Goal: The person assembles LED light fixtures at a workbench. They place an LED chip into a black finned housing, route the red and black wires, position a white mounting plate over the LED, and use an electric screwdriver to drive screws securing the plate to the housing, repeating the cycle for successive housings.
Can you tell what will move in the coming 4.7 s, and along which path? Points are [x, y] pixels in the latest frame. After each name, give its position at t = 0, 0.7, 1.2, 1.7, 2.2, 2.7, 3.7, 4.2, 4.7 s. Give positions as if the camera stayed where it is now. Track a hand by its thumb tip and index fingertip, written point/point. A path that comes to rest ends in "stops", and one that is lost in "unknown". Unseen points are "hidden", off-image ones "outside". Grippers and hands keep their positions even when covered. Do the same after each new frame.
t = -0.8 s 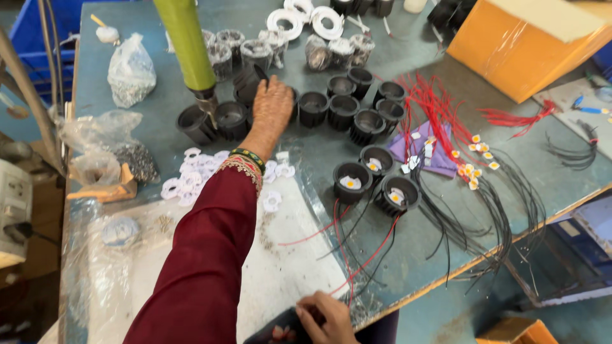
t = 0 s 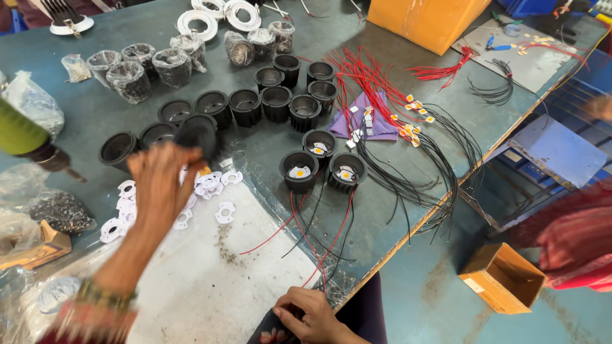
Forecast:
black finned housing: [198, 137] [210, 326] [215, 322] [220, 318] [211, 317] stops
LED chip with red and black wires: hidden hidden hidden [357, 82] [408, 149] outside outside outside outside
left hand: [203, 166]/[199, 154] outside/[214, 338] unknown
right hand: [280, 312]/[280, 309] [382, 188]/[374, 188] [362, 148]/[370, 133] [395, 77]/[391, 79] [556, 156]/[541, 169] [385, 292]/[369, 303] outside/[269, 334] [273, 335]/[264, 336] outside

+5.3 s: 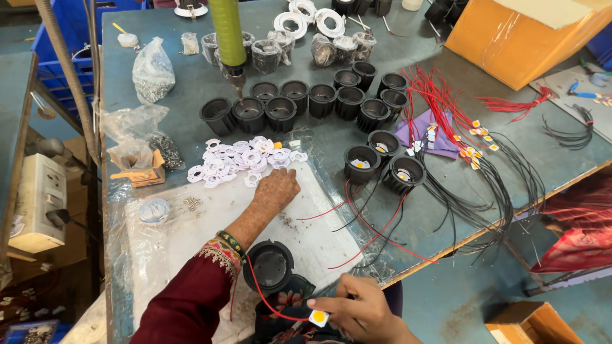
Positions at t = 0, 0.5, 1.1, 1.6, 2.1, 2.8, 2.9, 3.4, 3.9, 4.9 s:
LED chip with red and black wires: [318, 317] [320, 317] [273, 288] [320, 276] [309, 279] [313, 277] [314, 277] [307, 285] [268, 273] [266, 228]
white mounting plate: [283, 185] [278, 186] outside [316, 257] [301, 266] [312, 274] [313, 274] [306, 283] [267, 272] [263, 227]
left hand: [299, 177]/[295, 170] [268, 171]/[280, 174] outside [301, 262]/[304, 256] [288, 278]/[293, 254] [300, 294]/[303, 265] [300, 295]/[306, 268] [297, 294]/[296, 279] [258, 283]/[260, 269] [266, 227]/[265, 226]
right hand: [325, 317]/[316, 302] [326, 316]/[319, 301] [289, 285]/[284, 289] [335, 282]/[332, 289] [323, 277]/[322, 281] [323, 276]/[333, 278] [325, 277]/[334, 279] [316, 287]/[327, 290] [275, 272]/[276, 269] [179, 208]/[175, 202]

